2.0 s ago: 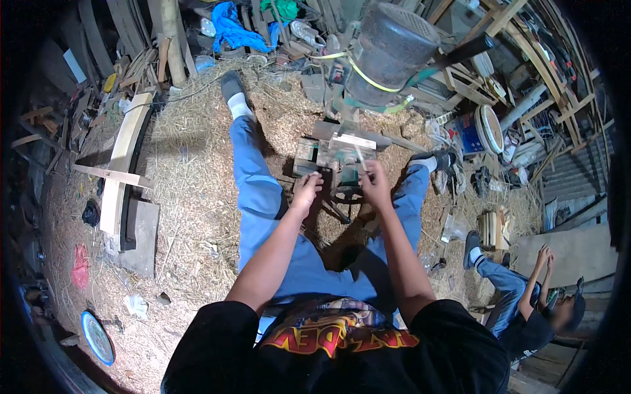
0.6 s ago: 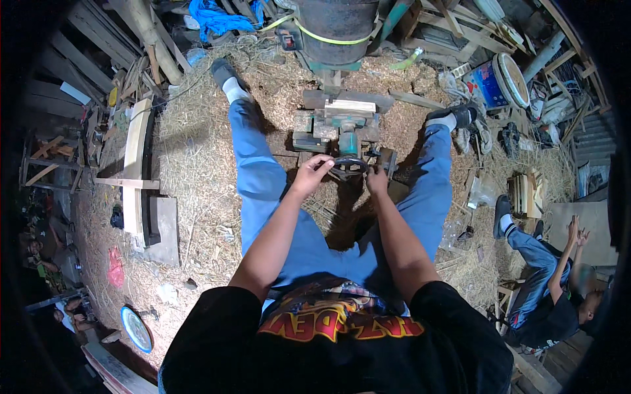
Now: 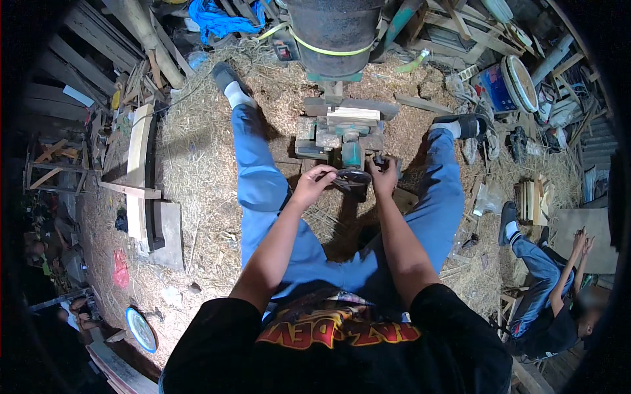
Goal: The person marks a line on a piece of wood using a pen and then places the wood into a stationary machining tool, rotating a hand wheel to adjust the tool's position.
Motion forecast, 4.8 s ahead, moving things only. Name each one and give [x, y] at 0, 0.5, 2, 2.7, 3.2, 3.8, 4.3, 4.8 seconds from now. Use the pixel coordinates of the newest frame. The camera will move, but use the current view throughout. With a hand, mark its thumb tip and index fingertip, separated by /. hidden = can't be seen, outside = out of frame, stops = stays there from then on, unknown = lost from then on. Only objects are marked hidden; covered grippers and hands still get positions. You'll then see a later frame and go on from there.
black hand wheel: [351, 177] [349, 179] [350, 179] [350, 178] [347, 179] [349, 199] stops
green lever with black grip: [402, 18] [402, 18] [402, 18] [402, 18] [402, 18] [402, 18] outside [423, 46]
gray cylindrical motor head: [335, 35] [335, 35] [335, 35] [335, 35] [335, 35] outside [341, 6] [345, 15]
left hand: [333, 175]/[335, 171] [332, 177]/[334, 173] [333, 177]/[335, 175] [332, 176]/[335, 174] [331, 176]/[332, 174] outside outside outside
right hand: [370, 160]/[383, 158] [372, 158]/[381, 160] [374, 160]/[379, 167] [369, 163]/[378, 163] [367, 161]/[373, 163] [414, 37]/[401, 38] outside outside/[442, 26]

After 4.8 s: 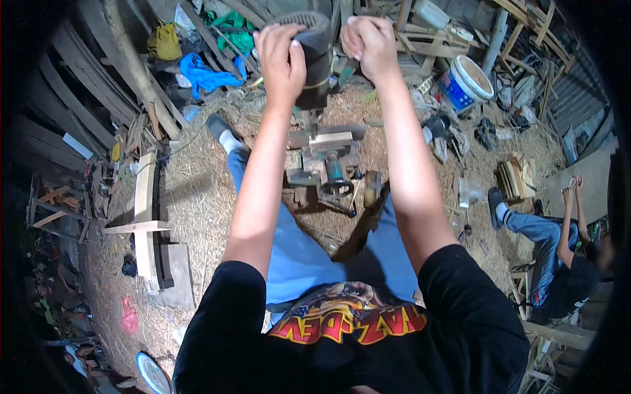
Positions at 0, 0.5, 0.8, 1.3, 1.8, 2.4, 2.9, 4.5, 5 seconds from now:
green lever with black grip: [353, 63] [351, 72] [354, 67] [352, 71] [358, 63] [351, 17] [340, 53] stops
left hand: [297, 43]/[302, 30] [299, 45]/[304, 31] [302, 44]/[305, 30] [310, 46]/[304, 32] [305, 109]/[294, 93] [325, 191]/[322, 185] stops
right hand: [351, 20]/[363, 48] [355, 25]/[363, 54] [358, 27]/[363, 53] [367, 42]/[364, 62] [369, 65]/[355, 54] [350, 32]/[350, 28] [360, 178]/[366, 174] [361, 174]/[354, 181] [352, 177]/[363, 177]

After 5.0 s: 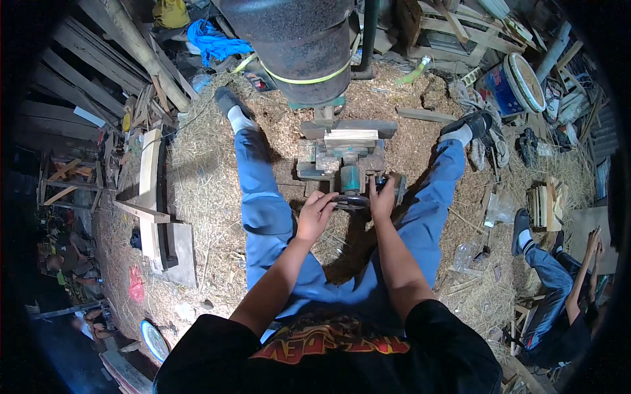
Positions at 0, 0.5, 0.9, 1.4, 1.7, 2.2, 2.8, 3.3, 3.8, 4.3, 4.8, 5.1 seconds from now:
green lever with black grip: [370, 32] [370, 32] [370, 32] [370, 32] [370, 32] [370, 32] [370, 32] outside [383, 78] [384, 84] [379, 87] [367, 78]
gray cylindrical motor head: [302, 49] [302, 49] [302, 49] [302, 49] [302, 49] [302, 49] [304, 21] [306, 24] [313, 37] [314, 42] stops
left hand: [334, 205]/[336, 194] [335, 204]/[338, 193] [334, 204]/[337, 194] [333, 205]/[336, 194] [333, 204]/[336, 194] [340, 202]/[341, 188] [308, 20]/outside [310, 26]/outside [305, 45]/[280, 5] [305, 52]/[279, 5] [316, 49]/[278, 6] [318, 52]/[281, 4]
right hand: [372, 179]/[385, 179] [382, 175]/[383, 179] [382, 177]/[384, 179] [372, 179]/[381, 180] [373, 177]/[380, 180] [380, 180]/[384, 181] [391, 83]/[387, 87] unknown

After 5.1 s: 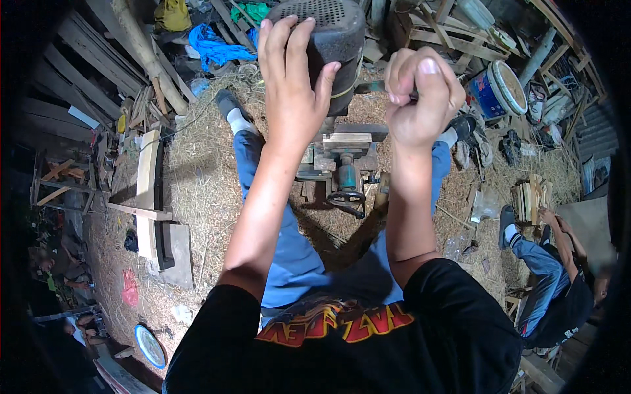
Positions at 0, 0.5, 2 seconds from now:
green lever with black grip: [379, 87] [384, 86] [389, 27]
gray cylindrical motor head: [325, 54] [330, 48] [336, 42]
left hand: [335, 64]/[314, 24] [336, 62]/[315, 23] [333, 195]/[332, 189]
right hand: [425, 60]/[402, 83] [424, 63]/[406, 82] [379, 50]/[377, 42]

